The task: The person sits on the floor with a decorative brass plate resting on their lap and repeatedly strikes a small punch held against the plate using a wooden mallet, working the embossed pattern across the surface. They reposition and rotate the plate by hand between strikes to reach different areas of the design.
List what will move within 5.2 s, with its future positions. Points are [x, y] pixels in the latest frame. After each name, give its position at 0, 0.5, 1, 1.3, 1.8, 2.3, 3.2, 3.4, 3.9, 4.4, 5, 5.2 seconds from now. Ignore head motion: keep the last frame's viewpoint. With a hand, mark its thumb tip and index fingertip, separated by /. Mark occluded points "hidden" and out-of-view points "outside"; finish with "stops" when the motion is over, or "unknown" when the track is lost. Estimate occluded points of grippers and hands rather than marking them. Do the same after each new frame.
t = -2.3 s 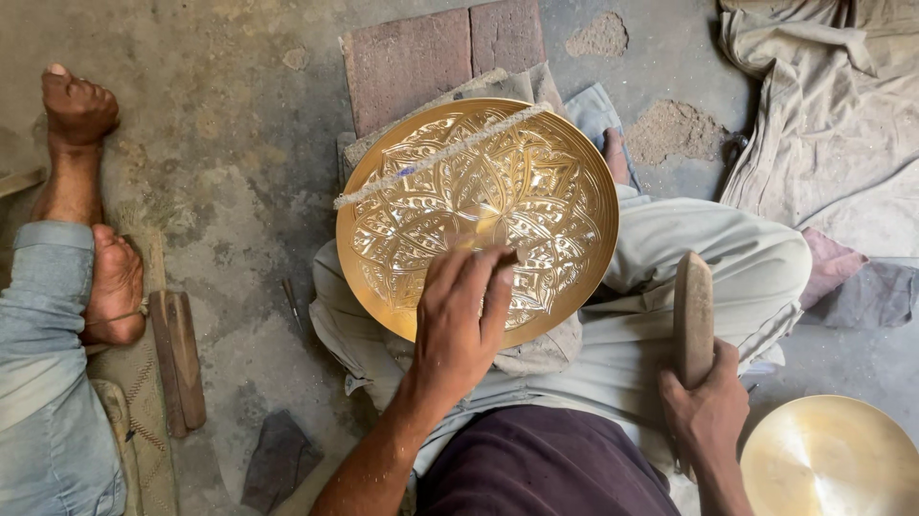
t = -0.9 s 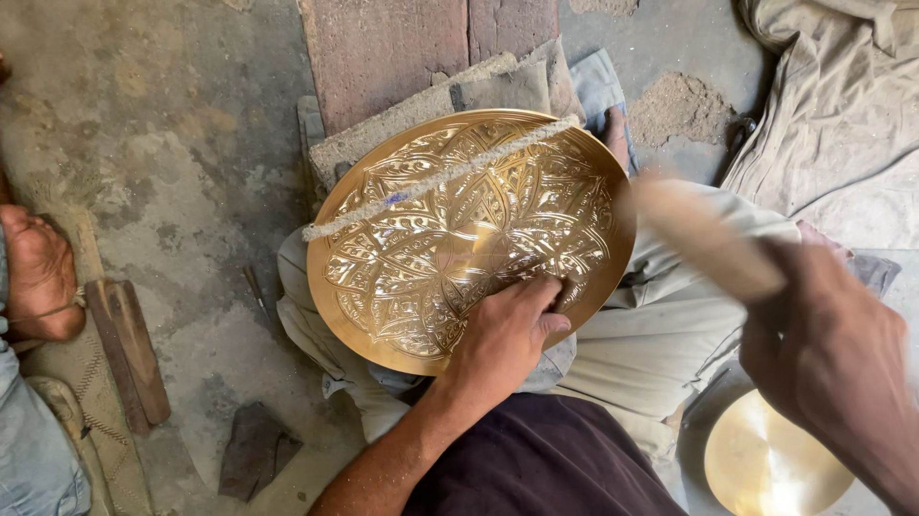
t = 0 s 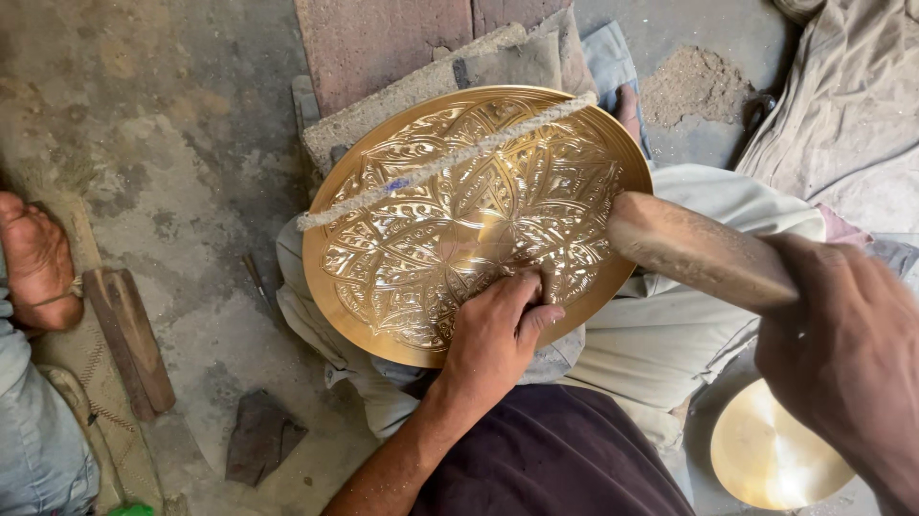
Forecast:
wooden mallet stick: [747, 272] [768, 254] [707, 258] [715, 300] [715, 299] [719, 287] [683, 323] [676, 319] [688, 316] [721, 313] [686, 317] [677, 311]
small metal punch: [546, 282] [544, 283] [537, 285] [536, 292] [542, 294] [540, 289] [541, 302] stops
left hand: [563, 310]/[542, 284] [560, 309]/[540, 280] [554, 311]/[535, 288] [552, 312]/[533, 287] [555, 316]/[538, 289] [552, 316]/[535, 290] [545, 327]/[534, 294] [545, 329]/[532, 296] [542, 332]/[532, 300] [539, 333]/[533, 298] [534, 328]/[531, 298] [531, 332]/[532, 296]
right hand: [777, 293]/[786, 254] [754, 295]/[786, 246] [745, 300]/[739, 260] [727, 315]/[700, 260] [744, 314]/[714, 261] [720, 327]/[736, 267] [720, 343]/[701, 310] [724, 345]/[692, 305] [714, 349]/[697, 281] [708, 351]/[733, 298] [686, 349]/[704, 295] [699, 345]/[700, 289]

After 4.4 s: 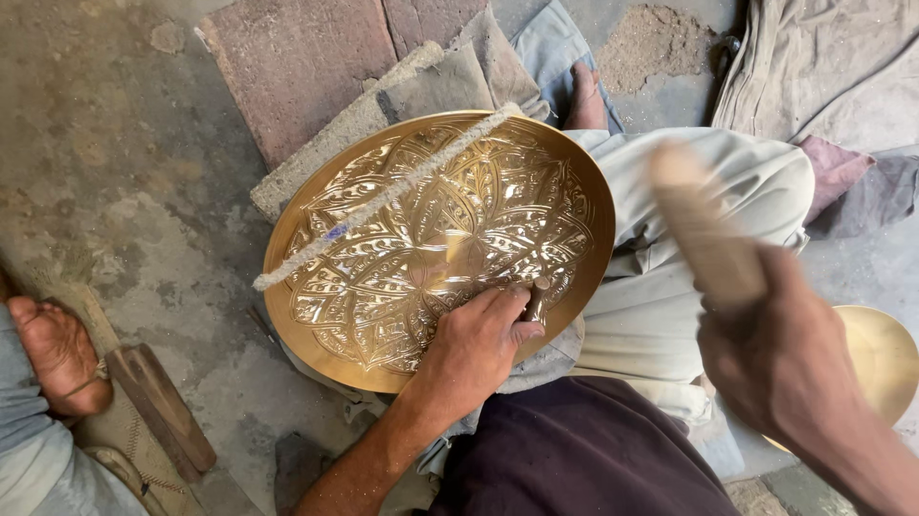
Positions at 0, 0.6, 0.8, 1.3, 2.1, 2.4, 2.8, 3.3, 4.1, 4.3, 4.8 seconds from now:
wooden mallet stick: [729, 272] [693, 283] [681, 281] [710, 284] [675, 308] [723, 295] [725, 295] [701, 278] [682, 271] [666, 302] [668, 297]
small metal punch: [536, 298] [536, 295] [535, 297] [535, 300] [535, 304] [537, 307] [471, 311] [519, 306] stops
left hand: [543, 331]/[530, 296] [537, 327]/[528, 297] [535, 331]/[529, 295] [533, 333]/[526, 301] [527, 338]/[527, 299] [523, 340]/[526, 305] [488, 339]/[473, 300] [529, 331]/[516, 296] [523, 328]/[517, 300] stops
right hand: [723, 315]/[739, 255] [700, 317]/[707, 257] [711, 312]/[700, 254] [685, 324]/[705, 260] [693, 332]/[702, 280] [687, 338]/[717, 285] [709, 351]/[739, 280] [708, 332]/[717, 253] [691, 323]/[688, 253] [698, 317]/[667, 263] [705, 338]/[690, 274]

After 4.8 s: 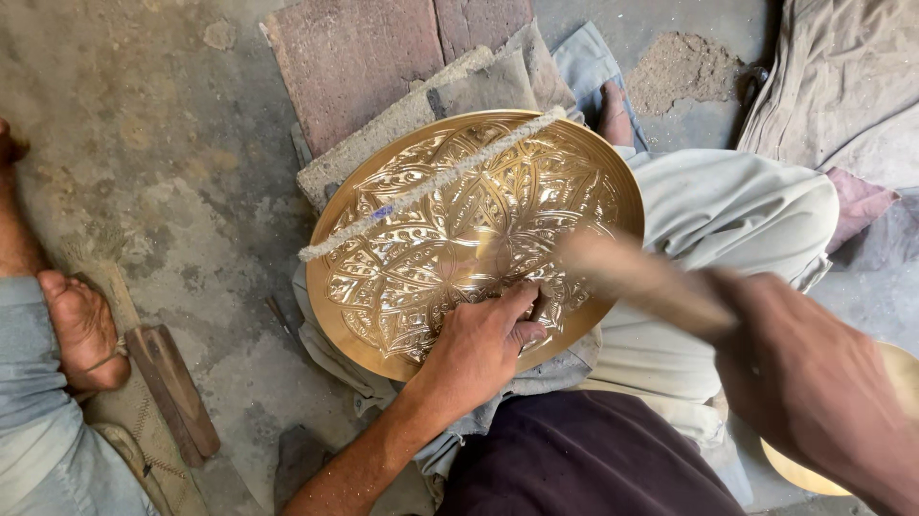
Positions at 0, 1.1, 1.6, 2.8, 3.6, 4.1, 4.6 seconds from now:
wooden mallet stick: [689, 304] [706, 308] [694, 317] [792, 262] [724, 289] [741, 275] [728, 263]
small metal punch: [540, 302] [541, 306] [542, 307] [571, 299] [565, 297] [567, 296] [472, 322]
left hand: [539, 326]/[536, 301] [536, 330]/[531, 306] [537, 335]/[530, 310] [578, 318]/[573, 287] [579, 318]/[571, 295] [580, 318]/[566, 296] [498, 338]/[477, 315]
right hand: [726, 345]/[713, 282] [695, 360]/[729, 312] [708, 359]/[724, 318] [754, 306]/[806, 234] [784, 318]/[754, 263] [794, 298]/[772, 248] [732, 292]/[744, 240]

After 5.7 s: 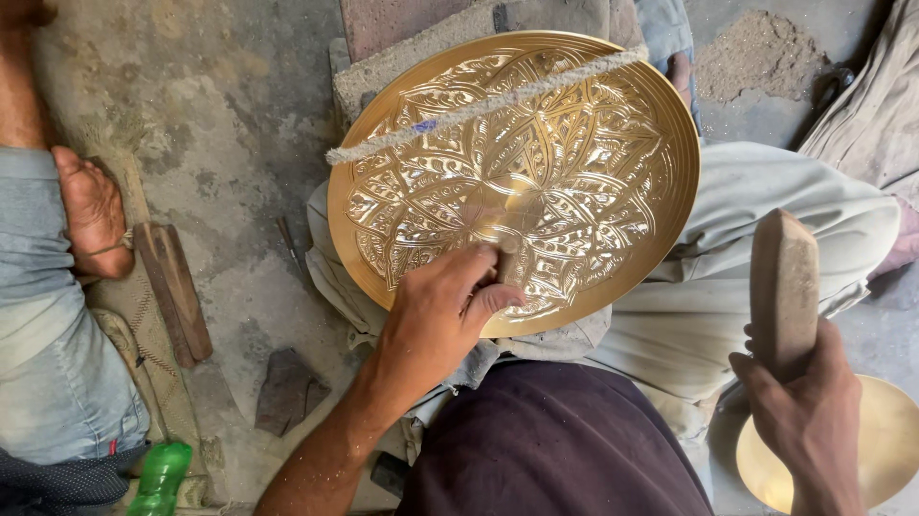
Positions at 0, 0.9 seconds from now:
wooden mallet stick: [784, 318] [708, 317]
small metal punch: [507, 261] [561, 285]
left hand: [527, 295]/[505, 271] [544, 314]/[551, 285]
right hand: [740, 356]/[782, 332] [700, 348]/[743, 301]

